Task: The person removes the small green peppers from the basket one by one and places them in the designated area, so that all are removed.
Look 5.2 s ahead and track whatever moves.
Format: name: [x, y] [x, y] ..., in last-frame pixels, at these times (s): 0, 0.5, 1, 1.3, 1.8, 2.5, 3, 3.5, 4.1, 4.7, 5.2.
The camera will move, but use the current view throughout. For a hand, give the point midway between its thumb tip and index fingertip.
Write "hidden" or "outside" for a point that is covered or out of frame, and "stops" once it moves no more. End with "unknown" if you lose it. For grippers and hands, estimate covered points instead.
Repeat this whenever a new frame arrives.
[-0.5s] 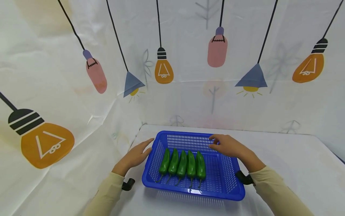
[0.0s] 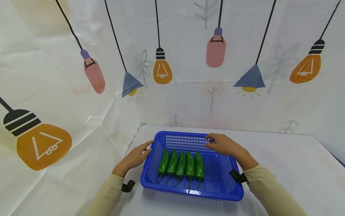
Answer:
small green pepper: [199, 166] [199, 166] [199, 166] [199, 166] [199, 166] [199, 166] [200, 167] [200, 166] [201, 160] [206, 152] [214, 146]
right hand: [206, 144] [204, 145] [202, 147] [203, 149] [202, 154] [201, 157] [199, 159] [198, 158] [201, 152] [205, 144] [214, 137]

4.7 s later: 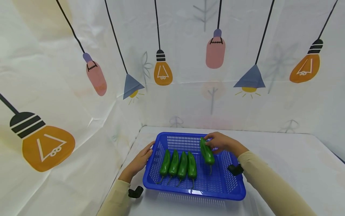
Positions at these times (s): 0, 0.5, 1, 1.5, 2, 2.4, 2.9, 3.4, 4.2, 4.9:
small green pepper: [207, 152] [215, 146] [226, 145] [238, 145] [250, 148] [253, 158] [250, 169] [248, 175] stops
right hand: [206, 144] [215, 137] [227, 136] [240, 136] [254, 140] [259, 150] [254, 162] [252, 169] [253, 168] [247, 150]

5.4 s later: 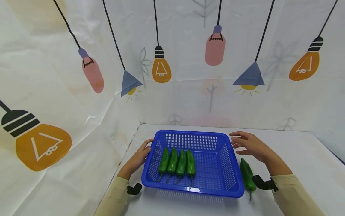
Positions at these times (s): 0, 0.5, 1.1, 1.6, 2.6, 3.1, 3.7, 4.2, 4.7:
right hand: [232, 138] [226, 133] [214, 131] [206, 134] [195, 142] [193, 148] [191, 152] [191, 155] [191, 157]

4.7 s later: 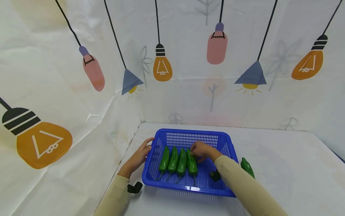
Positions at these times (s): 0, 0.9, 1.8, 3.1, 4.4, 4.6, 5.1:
small green pepper: [192, 163] [196, 156] [203, 151] [221, 145] [254, 152] [257, 153] [260, 159]
right hand: [192, 155] [195, 148] [202, 143] [220, 136] [256, 141] [259, 142] [262, 149]

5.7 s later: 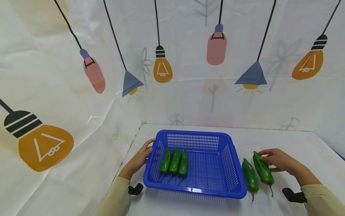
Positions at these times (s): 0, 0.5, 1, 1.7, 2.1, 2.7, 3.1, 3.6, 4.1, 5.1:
right hand: [263, 159] [263, 166] [261, 165] [264, 161] [259, 151] [231, 132] [220, 131] [213, 132] [208, 133] [198, 138]

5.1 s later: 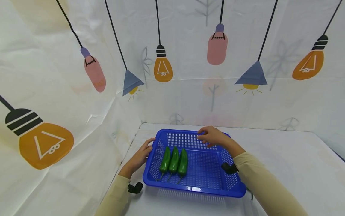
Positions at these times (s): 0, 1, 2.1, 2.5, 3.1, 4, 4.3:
right hand: [198, 137] [190, 145] [187, 154] [186, 154] [184, 157] [187, 154] [189, 152]

